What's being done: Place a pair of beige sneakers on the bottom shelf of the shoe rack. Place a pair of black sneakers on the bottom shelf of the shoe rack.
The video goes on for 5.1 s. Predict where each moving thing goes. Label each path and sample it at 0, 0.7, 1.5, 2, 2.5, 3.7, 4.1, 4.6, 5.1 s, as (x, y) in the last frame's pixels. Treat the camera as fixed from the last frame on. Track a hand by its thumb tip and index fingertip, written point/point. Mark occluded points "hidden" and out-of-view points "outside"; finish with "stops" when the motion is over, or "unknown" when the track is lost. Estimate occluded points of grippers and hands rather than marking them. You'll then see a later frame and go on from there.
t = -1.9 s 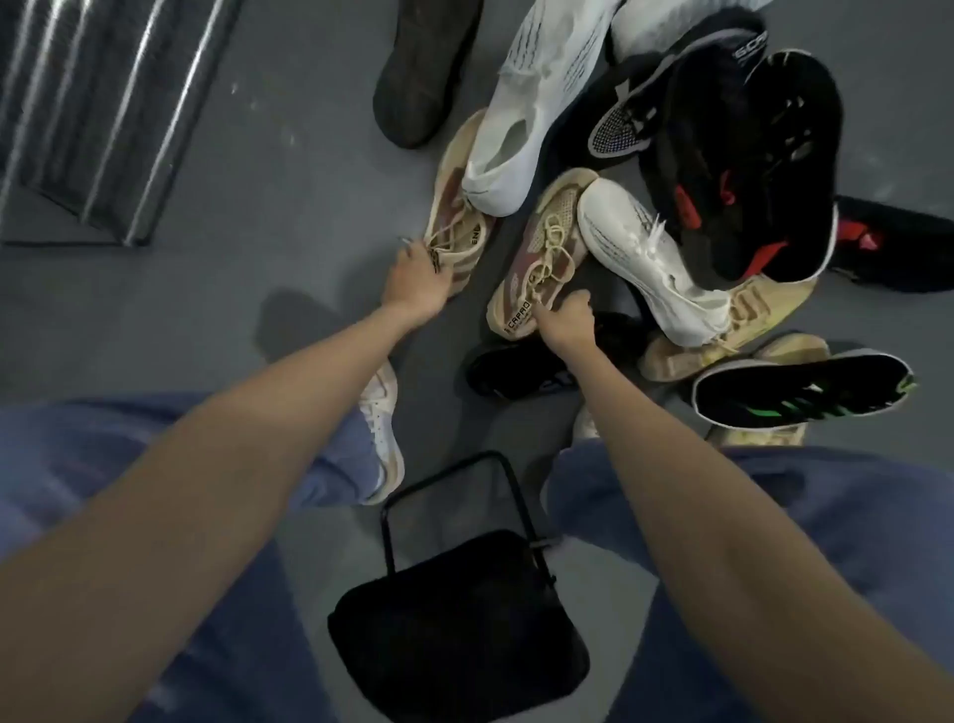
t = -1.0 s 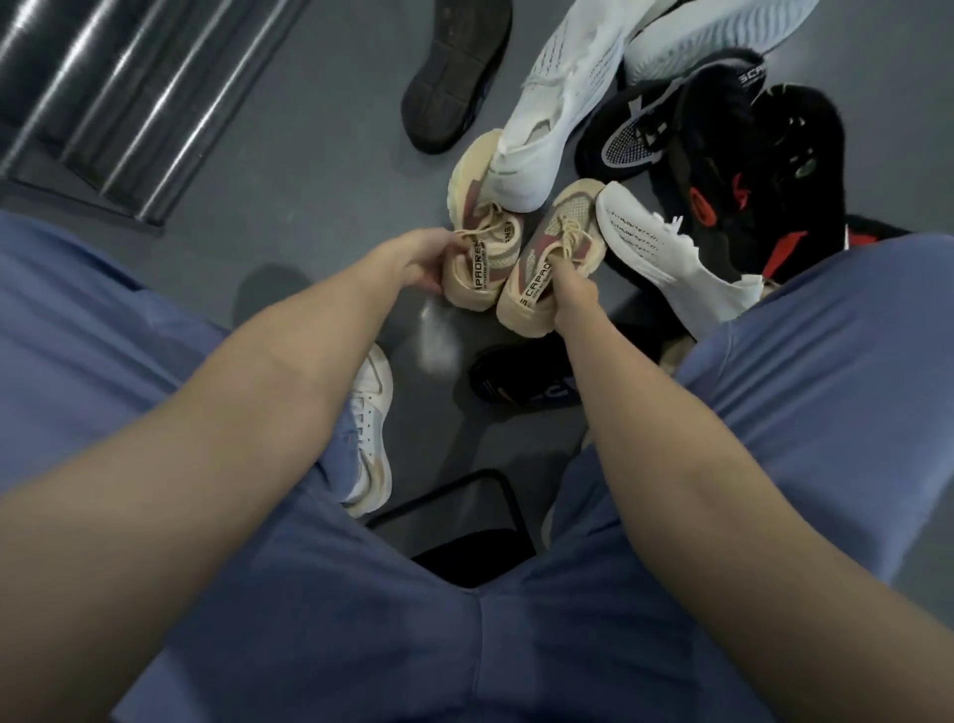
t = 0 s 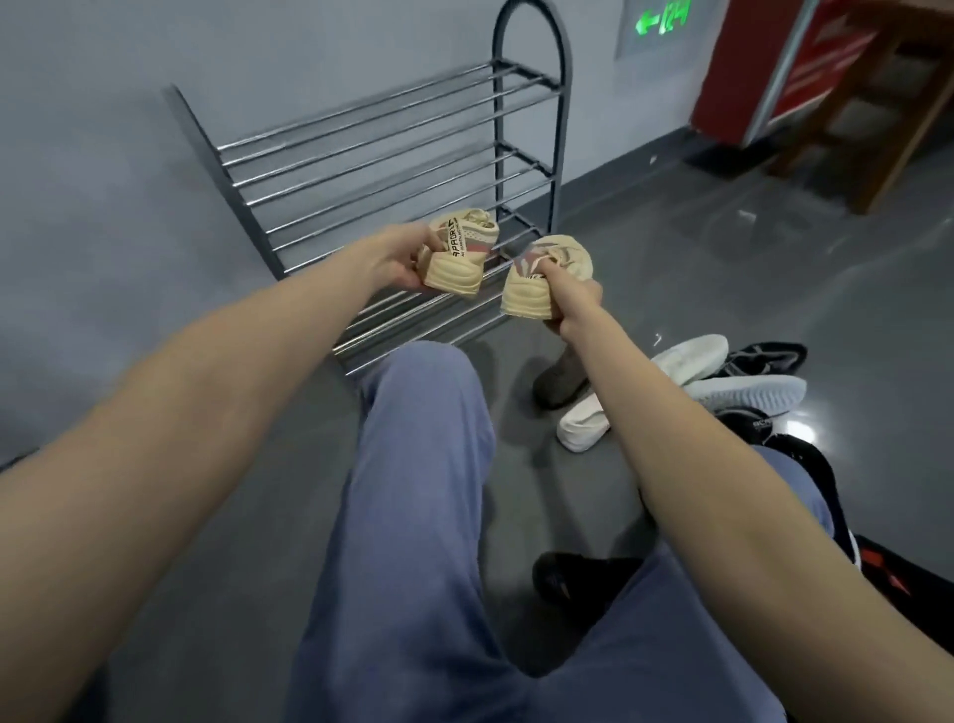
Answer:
beige sneaker with mauve patches: (459, 252) (408, 351) (363, 342) (364, 345) (375, 360) stops
beige sneaker with mauve patches: (543, 274) (460, 348) (402, 332) (400, 339) stops
black sneaker with orange and blue marks: (563, 380) (563, 380) (563, 380) (563, 380) (571, 360) (627, 381) (586, 396) (595, 421) (596, 436)
left hand: (442, 259)/(449, 256) (401, 380)/(407, 369) (377, 371)/(378, 362) (368, 368)/(373, 369) (441, 366)/(445, 365) (607, 348)/(601, 368) (568, 383)/(571, 385) (587, 398)/(592, 405) (593, 412)/(596, 417)
right hand: (527, 261)/(553, 274) (455, 357)/(462, 360) (412, 344)/(413, 340) (441, 354)/(450, 349) (532, 387)/(583, 380) (662, 420)/(617, 396) (621, 457)/(607, 446) (734, 491)/(773, 480) (746, 524)/(753, 524)

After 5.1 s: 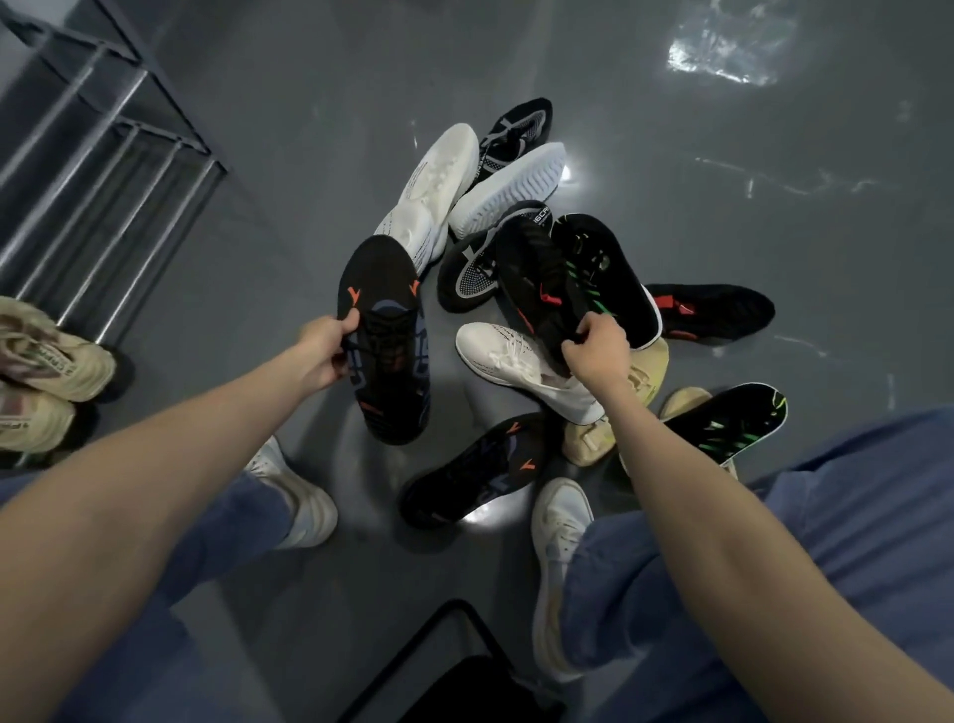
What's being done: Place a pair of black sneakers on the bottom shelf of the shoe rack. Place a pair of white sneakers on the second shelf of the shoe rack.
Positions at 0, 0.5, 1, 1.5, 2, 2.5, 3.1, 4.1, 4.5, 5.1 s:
black sneaker with orange and blue marks: (385, 338) (370, 348) (336, 374) (258, 372) (102, 311) (134, 300) (91, 249) (79, 241) (110, 251) (110, 251)
black sneaker with orange and blue marks: (477, 471) (477, 471) (486, 466) (417, 426) (247, 272) (211, 223) (115, 186) (157, 206) stops
white sneaker with green label: (408, 236) (408, 236) (408, 236) (408, 236) (408, 236) (408, 236) (408, 236) (408, 236) (408, 236) (375, 257)
black sneaker with red heel tab: (540, 291) (543, 313) (532, 302) stops
left hand: (363, 314)/(371, 317) (348, 320)/(348, 329) (316, 351)/(317, 357) (231, 337)/(229, 349) (44, 293)/(51, 290) (83, 289)/(97, 302) (44, 255)/(59, 267) (172, 277)/(82, 279) (301, 305)/(299, 294) (357, 300)/(359, 297)
right hand: (572, 344)/(577, 340) (582, 366)/(593, 343) (426, 458)/(471, 503) (383, 419)/(398, 421) (243, 252)/(265, 269) (241, 227)/(244, 234) (141, 174)/(148, 188) (234, 236)/(236, 209) (416, 253)/(416, 239) (382, 256)/(388, 249)

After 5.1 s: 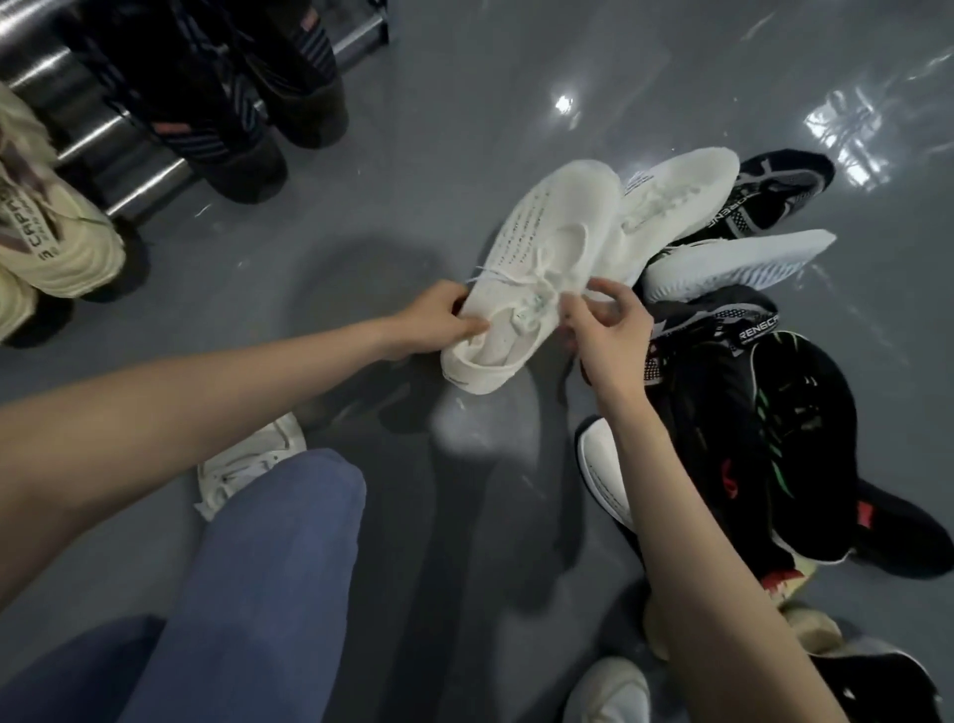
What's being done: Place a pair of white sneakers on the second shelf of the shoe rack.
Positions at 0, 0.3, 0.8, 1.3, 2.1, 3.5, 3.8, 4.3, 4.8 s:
white sneaker with green label: (532, 273) (484, 254) (479, 257) (480, 262) (475, 261) (358, 396) (328, 407) (249, 360) outside
white sneaker with green label: (608, 474) (608, 474) (608, 474) (608, 474) (608, 474) (482, 447) (480, 441) (476, 435) (418, 209)
white sneaker with black label: (738, 264) (738, 264) (756, 260) (722, 283) (683, 310) (710, 321) stops
left hand: (485, 324)/(488, 319) (459, 302)/(444, 316) (457, 300)/(439, 311) (460, 303)/(439, 316) (457, 304)/(443, 316) (341, 423)/(322, 408) (319, 439)/(306, 429) (250, 389)/(240, 370) outside
right hand: (564, 297)/(574, 288) (608, 293)/(607, 296) (684, 238)/(720, 270) (674, 312)/(669, 310) (626, 363)/(639, 347) (467, 471)/(507, 426) (420, 554)/(524, 474) (430, 522)/(489, 475) (317, 348)/(433, 309)

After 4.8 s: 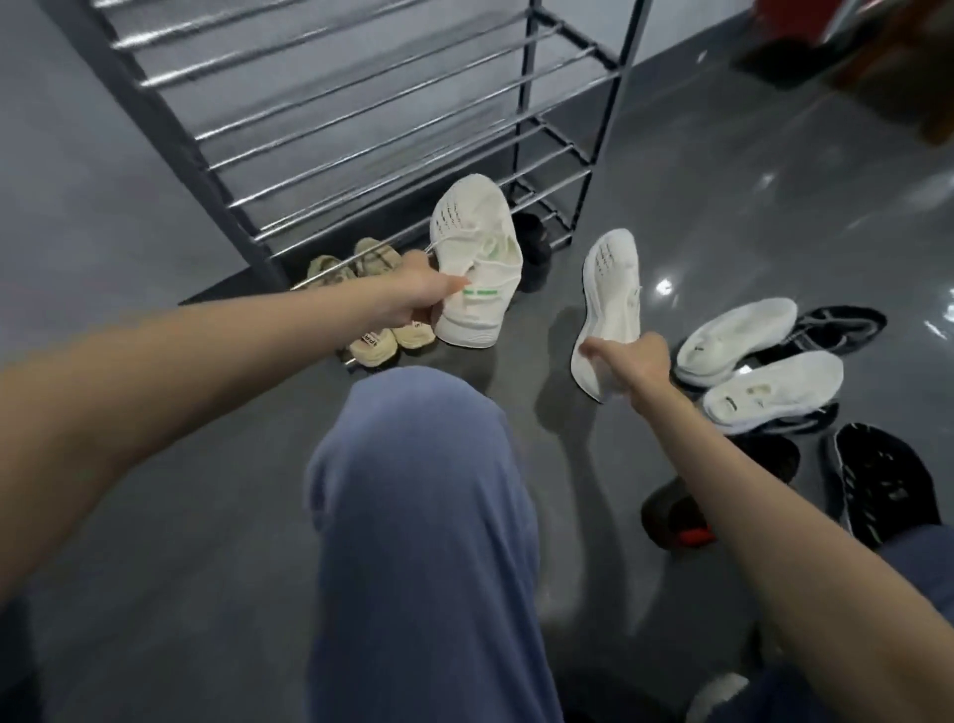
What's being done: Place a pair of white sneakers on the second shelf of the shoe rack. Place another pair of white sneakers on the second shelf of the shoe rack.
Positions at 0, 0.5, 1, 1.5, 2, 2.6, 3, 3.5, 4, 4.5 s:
white sneaker with green label: (475, 259) (354, 250) (334, 246) (330, 247) (326, 239) stops
white sneaker with green label: (608, 310) (449, 227) (381, 224) (388, 232) stops
white sneaker with black label: (735, 340) (735, 340) (735, 340) (735, 340) (735, 340) (735, 340) (747, 338) (765, 334) (708, 303) (534, 221)
white sneaker with black label: (774, 391) (774, 391) (774, 391) (774, 391) (774, 391) (777, 391) (773, 392) (774, 393) (736, 348) (623, 240)
left hand: (469, 281)/(449, 279) (339, 260)/(344, 293) (313, 257)/(326, 278) (331, 291)/(331, 293) (490, 207)/(496, 235) (658, 339)/(639, 343) (687, 361)/(669, 370) (711, 366)/(695, 361) (670, 341)/(670, 333) (528, 271)/(533, 247)
right hand: (580, 345)/(617, 348) (445, 261)/(476, 249) (378, 254)/(400, 234) (457, 267)/(466, 243) (693, 255)/(701, 231) (745, 412)/(774, 435) (739, 422)/(763, 444) (750, 417)/(769, 442) (740, 363)/(751, 371) (634, 260)/(642, 260)

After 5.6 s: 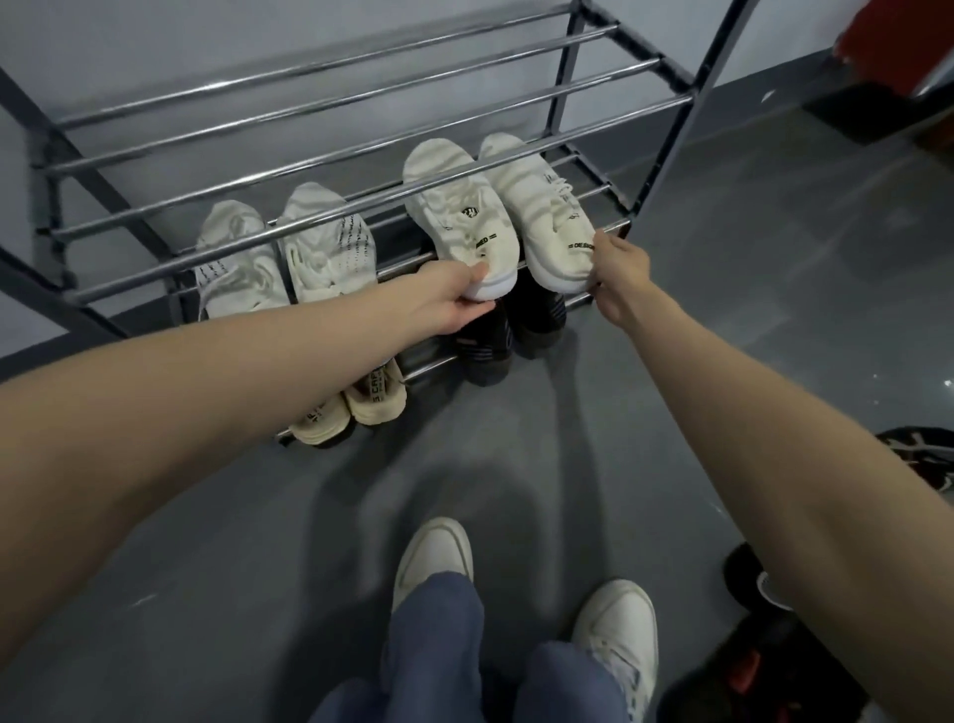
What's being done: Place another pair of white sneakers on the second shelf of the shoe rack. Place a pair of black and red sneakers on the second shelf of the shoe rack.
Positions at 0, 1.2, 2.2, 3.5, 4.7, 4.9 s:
white sneaker with black label: (462, 219) (463, 240) stops
black sneaker with red heel tab: (753, 671) outside outside outside (892, 546) (798, 415)
black sneaker with red heel tab: outside outside outside outside outside (884, 560)
left hand: (494, 269)/(482, 265) (713, 657)/(712, 666) outside outside (769, 545)/(766, 537) (697, 435)/(736, 451)
right hand: (588, 242)/(573, 244) outside outside outside (941, 721)/outside (797, 579)/(910, 602)

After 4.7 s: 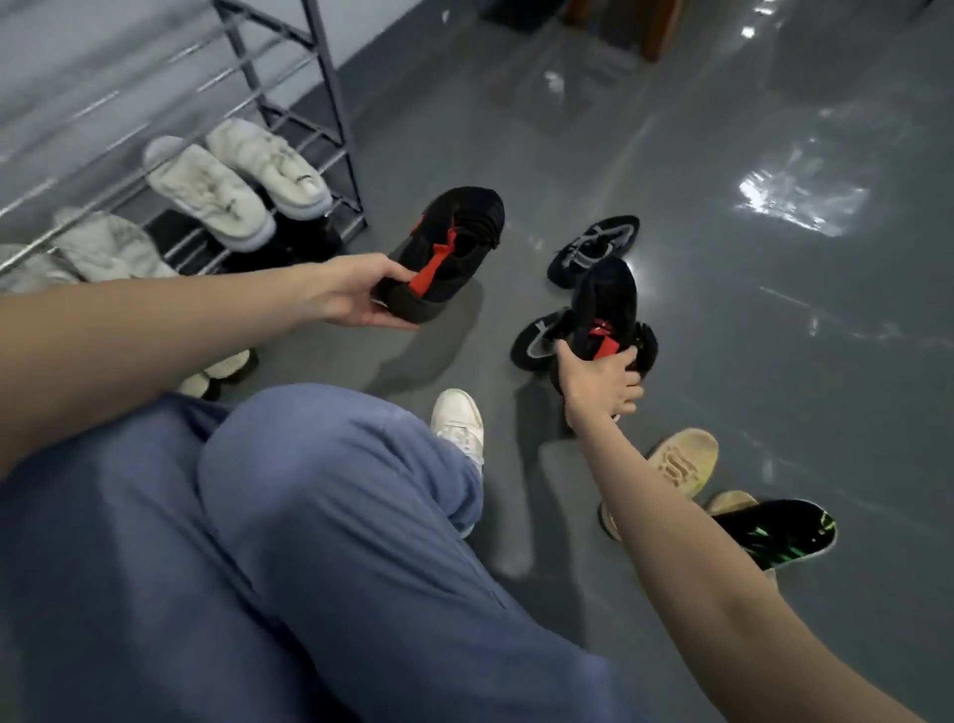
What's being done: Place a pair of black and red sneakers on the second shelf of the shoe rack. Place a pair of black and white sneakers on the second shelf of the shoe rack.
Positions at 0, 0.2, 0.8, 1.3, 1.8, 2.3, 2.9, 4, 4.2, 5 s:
black sneaker with red heel tab: (443, 253) (353, 207) outside outside outside outside outside hidden hidden hidden
black sneaker with red heel tab: (602, 318) (492, 277) (177, 161) outside outside outside outside hidden hidden hidden
black sneaker with white mesh pattern: (544, 340) (544, 340) (544, 340) (544, 340) (544, 340) (544, 340) (544, 340) (544, 340) (559, 331) (572, 323)
left hand: (421, 286)/(430, 288) (354, 244)/(368, 242) (65, 260)/(75, 248) outside outside/(10, 256) outside/(56, 294) (248, 210)/(261, 219) (486, 327)/(493, 339) (488, 317)/(495, 330) (477, 300)/(481, 298)
right hand: (556, 343)/(629, 352) (468, 308)/(536, 299) (209, 219)/(278, 159) outside/(66, 136) outside/(68, 160) (62, 192)/(86, 178) (473, 216)/(476, 221) (591, 338)/(568, 291) (581, 343)/(564, 304) (570, 314)/(624, 326)

